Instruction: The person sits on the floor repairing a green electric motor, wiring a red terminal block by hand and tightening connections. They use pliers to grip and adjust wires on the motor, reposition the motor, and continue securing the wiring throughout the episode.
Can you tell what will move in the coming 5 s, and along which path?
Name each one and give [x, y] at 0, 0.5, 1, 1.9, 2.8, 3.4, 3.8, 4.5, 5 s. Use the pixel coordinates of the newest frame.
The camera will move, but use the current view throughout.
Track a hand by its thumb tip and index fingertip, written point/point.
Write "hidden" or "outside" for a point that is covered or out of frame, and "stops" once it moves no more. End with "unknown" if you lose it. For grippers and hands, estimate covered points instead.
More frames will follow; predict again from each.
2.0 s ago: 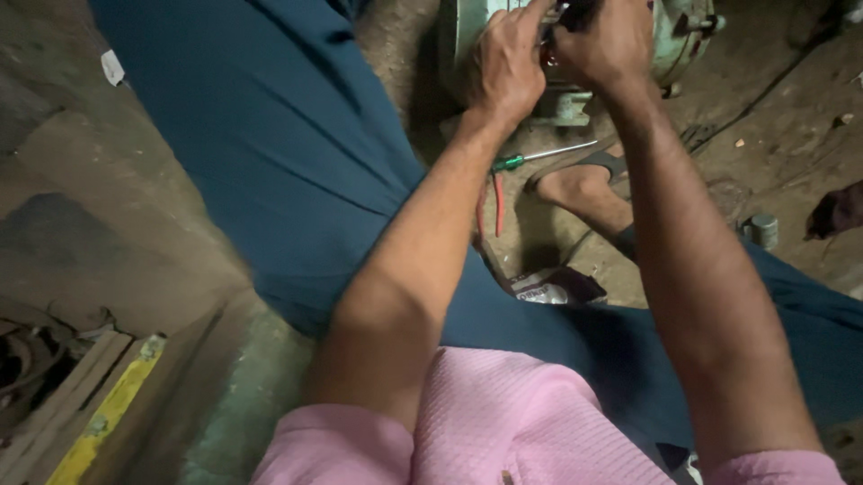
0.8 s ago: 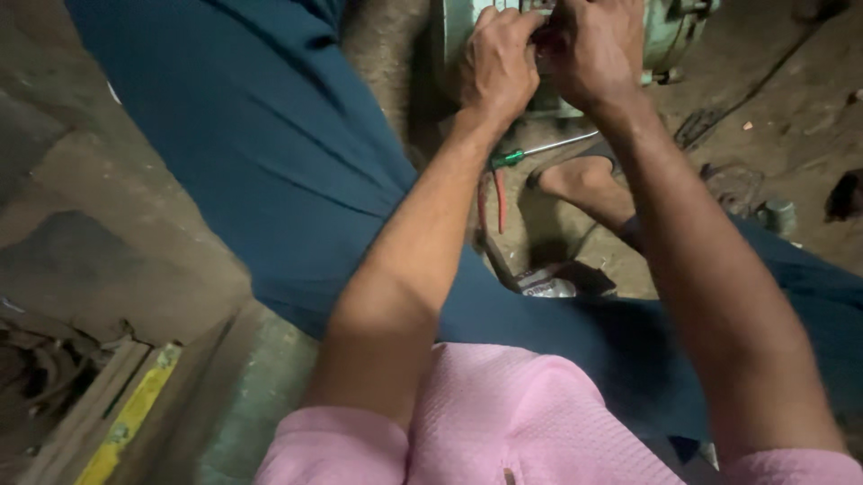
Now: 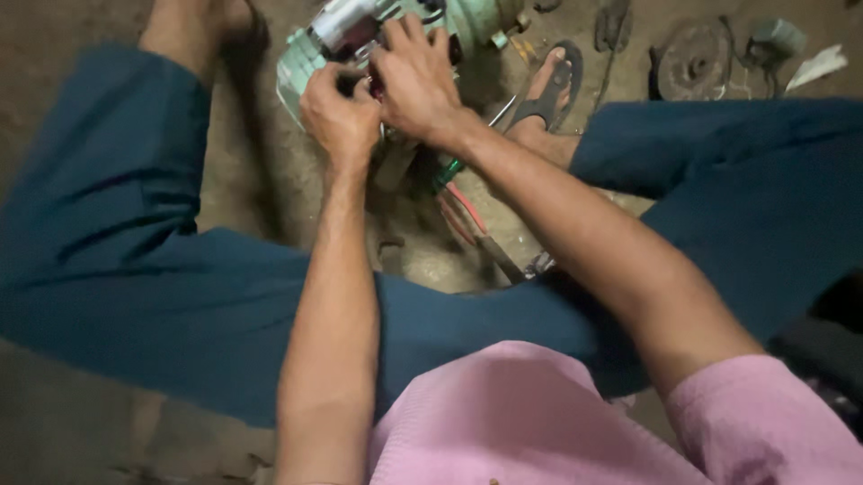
left hand: [362, 82]/[354, 74] [348, 95]/[339, 82] [287, 104]/[280, 88] [262, 142]/[256, 140] [337, 87]/[330, 75] [373, 68]/[364, 63] [350, 26]/[347, 29] [396, 80]/[392, 67] [371, 105]/[372, 87]
right hand: [368, 88]/[381, 67] [470, 38]/[469, 17] unknown

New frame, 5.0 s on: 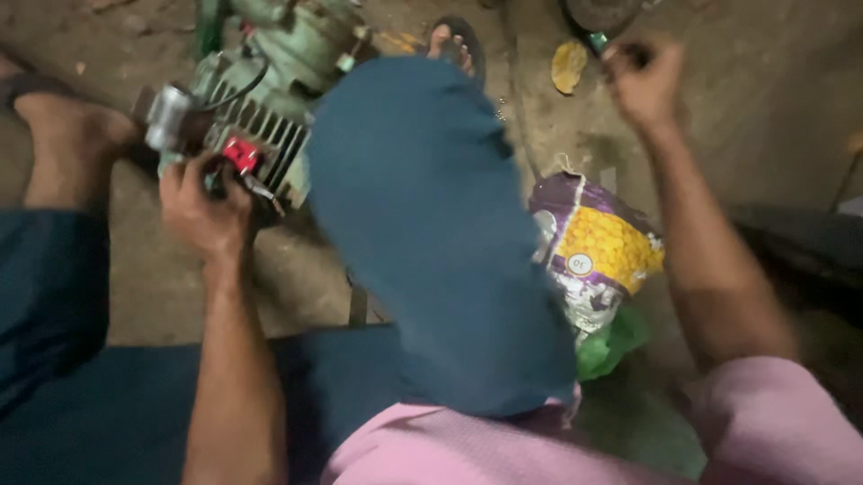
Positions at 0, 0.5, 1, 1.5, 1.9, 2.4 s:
left hand: [226, 172]/[216, 158] [225, 171]/[217, 154] [224, 182]/[203, 149] [207, 203]/[184, 181] [205, 218]/[186, 206] [213, 211]/[201, 201]
right hand: [605, 50]/[609, 50] [516, 106]/[512, 100] [516, 98]/[515, 89] [526, 84]/[528, 76] [517, 130]/[521, 127] [498, 123]/[509, 118]

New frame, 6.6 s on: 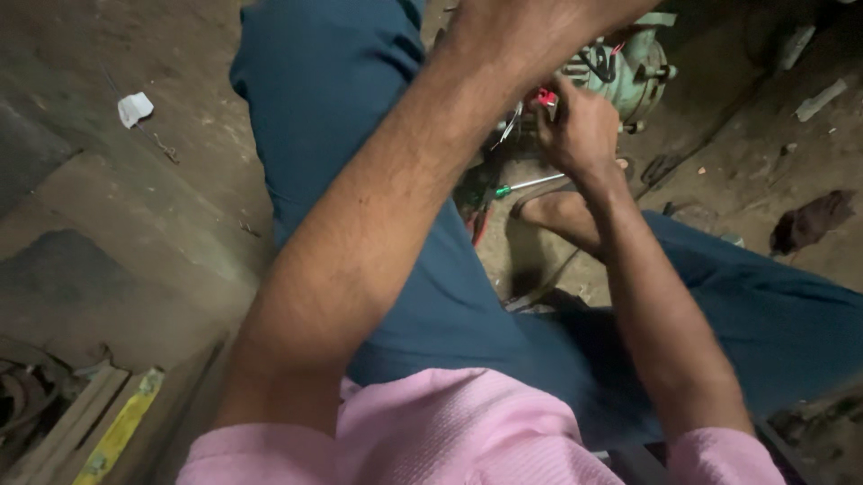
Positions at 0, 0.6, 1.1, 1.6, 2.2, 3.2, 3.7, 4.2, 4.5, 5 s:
left hand: [583, 33]/[589, 18] [581, 35]/[588, 18] [559, 33]/[561, 16] [504, 90]/[507, 83] [498, 87]/[501, 78] [494, 93]/[499, 83] [489, 90]/[490, 81] [441, 75]/[439, 65] [419, 67]/[412, 62] [417, 80]/[408, 74]
right hand: [534, 103]/[544, 95] [538, 99]/[550, 85] [532, 107]/[545, 75] [521, 92]/[536, 76] [522, 96]/[530, 78] [518, 95]/[527, 77] [540, 79]/[556, 69] unknown

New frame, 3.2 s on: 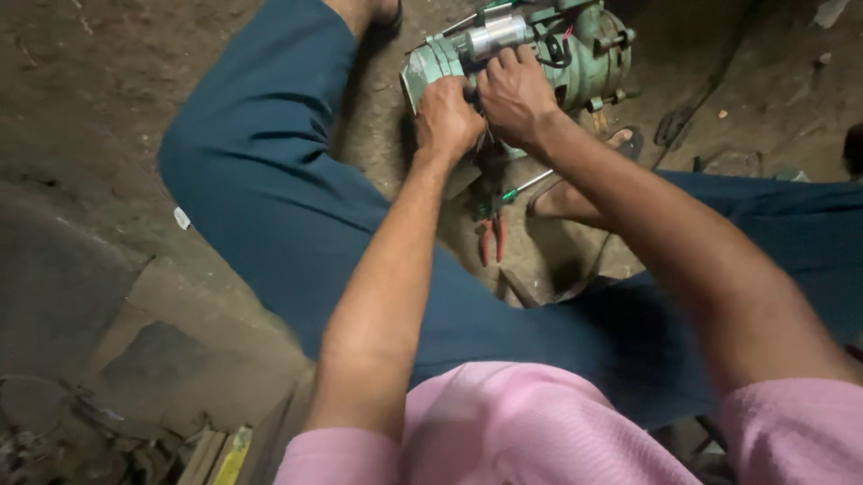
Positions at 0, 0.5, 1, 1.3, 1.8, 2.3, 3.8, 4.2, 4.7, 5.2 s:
left hand: [467, 104]/[469, 94] [461, 103]/[461, 94] [417, 104]/[413, 96] [393, 104]/[386, 102] [392, 115]/[384, 113] [416, 121]/[408, 116] [451, 118]/[444, 115] [466, 131]/[469, 122] [439, 143]/[433, 137] [457, 163]/[450, 147]
right hand: [488, 99]/[492, 80] [501, 79]/[514, 64] unknown

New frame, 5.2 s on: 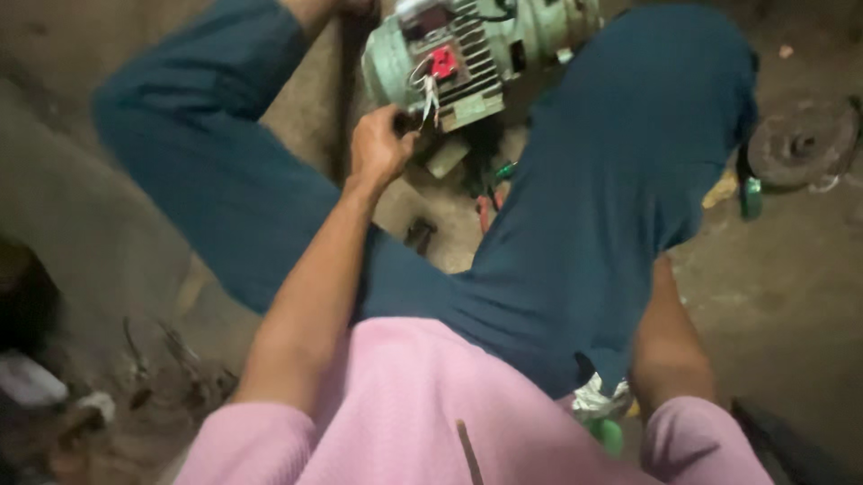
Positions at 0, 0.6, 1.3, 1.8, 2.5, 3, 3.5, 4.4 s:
bunch of white motor lead wires: [429, 94] [429, 94] [429, 94] [429, 94] [424, 90] [422, 90] [426, 91] [412, 63]
left hand: [415, 133]/[407, 118] [427, 124]/[419, 121] [417, 80]/[409, 76] [433, 118]/[424, 107] [438, 120]/[423, 104] [429, 111]/[422, 112] [431, 119]/[419, 105] [456, 82]/[452, 66]
right hand: [613, 175]/[613, 168] [602, 177]/[605, 172] outside [539, 89]/[552, 73] [449, 139]/[437, 117] [442, 118]/[446, 105] [456, 101]/[460, 89] [445, 56]/[462, 59]

